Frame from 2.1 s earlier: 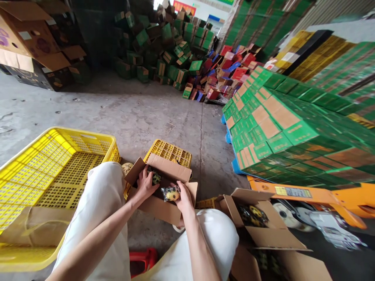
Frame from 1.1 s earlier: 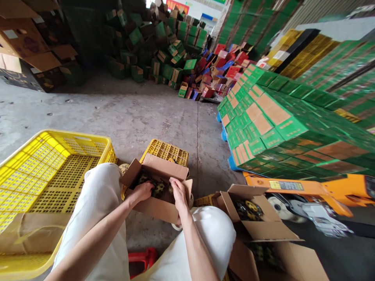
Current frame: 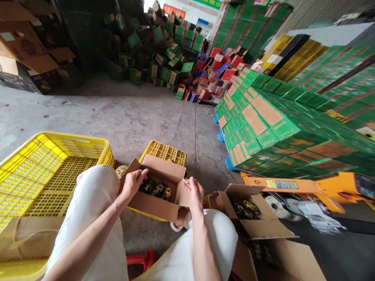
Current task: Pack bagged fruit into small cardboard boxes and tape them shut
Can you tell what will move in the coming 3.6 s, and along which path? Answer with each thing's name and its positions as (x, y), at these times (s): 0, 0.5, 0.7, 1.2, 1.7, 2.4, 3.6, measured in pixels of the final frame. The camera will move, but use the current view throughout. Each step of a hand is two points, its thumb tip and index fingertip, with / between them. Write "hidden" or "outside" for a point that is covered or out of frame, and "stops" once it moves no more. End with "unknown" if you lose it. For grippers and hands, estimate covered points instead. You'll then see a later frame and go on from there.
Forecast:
left hand: (147, 170)/(144, 180) (131, 163)/(130, 158) (132, 164)/(132, 159) (128, 162)/(126, 156) (112, 159)/(122, 158) (136, 172)/(132, 167) (140, 176)/(138, 173)
right hand: (191, 177)/(187, 183) (198, 179)/(195, 182) (198, 179)/(194, 182) (199, 179)/(195, 182) (200, 179)/(198, 181) (187, 189)/(185, 187) unknown

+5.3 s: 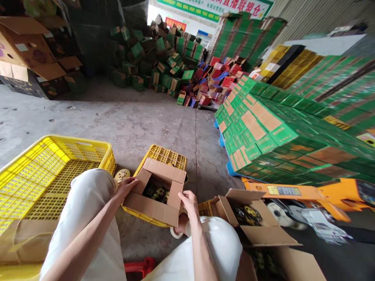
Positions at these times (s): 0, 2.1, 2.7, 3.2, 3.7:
small brown cardboard box: (156, 194) (159, 186) (159, 186) (159, 185) (158, 189)
right hand: (178, 192)/(180, 194) (178, 192)/(180, 192) (182, 188)/(181, 193) (188, 181)/(185, 176) unknown

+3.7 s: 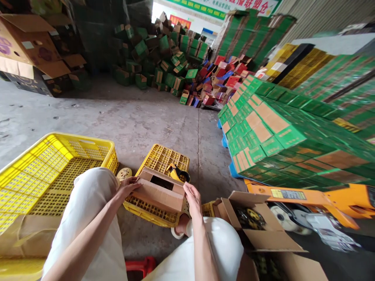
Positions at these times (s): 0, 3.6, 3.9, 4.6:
yellow tape dispenser: (178, 174) (176, 169) (175, 168) (159, 184)
left hand: (143, 183)/(139, 179) (149, 178)/(147, 175) (149, 178)/(146, 175) (148, 176)/(143, 171)

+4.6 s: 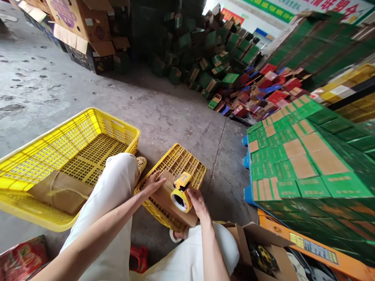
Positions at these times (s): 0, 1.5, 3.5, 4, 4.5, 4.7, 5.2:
yellow tape dispenser: (182, 193) (176, 189) (179, 192) (175, 189) stops
right hand: (187, 185)/(185, 197) (176, 185)/(177, 191) (177, 186)/(181, 195) (172, 181)/(178, 192) stops

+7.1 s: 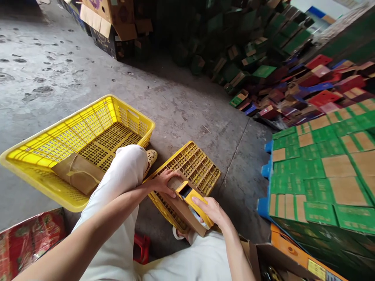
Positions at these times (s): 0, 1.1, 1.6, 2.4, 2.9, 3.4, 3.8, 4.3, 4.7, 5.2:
small brown cardboard box: (184, 203) (184, 204) (185, 205) (186, 205) (186, 205) (186, 205) (186, 200) (183, 194) (184, 192) (183, 200)
yellow tape dispenser: (195, 205) (201, 209) (199, 211) (202, 215) (202, 216) (205, 219) (202, 218) (203, 213) (203, 216) (201, 224)
left hand: (175, 200)/(181, 177) (172, 206)/(183, 183) (176, 210)/(187, 189) (176, 210)/(188, 192) (177, 211)/(188, 192) (177, 211)/(190, 195) (177, 201)/(191, 191) (181, 200)/(192, 184) (184, 207)/(193, 184) (180, 211)/(191, 189)
right hand: (193, 198)/(197, 210) (197, 204)/(203, 214) (196, 204)/(202, 215) (199, 209)/(205, 220) (200, 210)/(204, 223) (203, 213)/(207, 224) (200, 211)/(202, 224) (202, 208)/(200, 215) (202, 211)/(203, 222) (201, 215)/(202, 230)

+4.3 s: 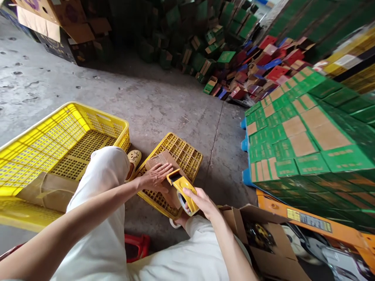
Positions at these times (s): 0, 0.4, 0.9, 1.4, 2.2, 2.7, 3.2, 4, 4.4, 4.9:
small brown cardboard box: (167, 181) (167, 180) (167, 187) (162, 196) (163, 197) (163, 197) (161, 197) (162, 192) (161, 181) (162, 182)
yellow tape dispenser: (183, 192) (185, 194) (184, 202) (179, 220) (182, 228) (182, 227) (186, 236) (182, 228) (177, 216) (182, 223)
left hand: (166, 188)/(174, 170) (169, 193)/(174, 169) (167, 198)/(173, 175) (162, 222)/(172, 191) (159, 221)/(171, 190) (161, 221)/(174, 198) (163, 216)/(173, 197) (162, 206)/(176, 199) (159, 212)/(173, 187) (161, 211)/(174, 191)
right hand: (181, 187)/(183, 195) (182, 190)/(187, 200) (182, 193)/(186, 208) (177, 211)/(179, 223) (180, 222)/(184, 232) (180, 221)/(183, 232) (185, 232)/(190, 240) (180, 222)/(182, 233) (176, 211)/(175, 221) (181, 218)/(182, 227)

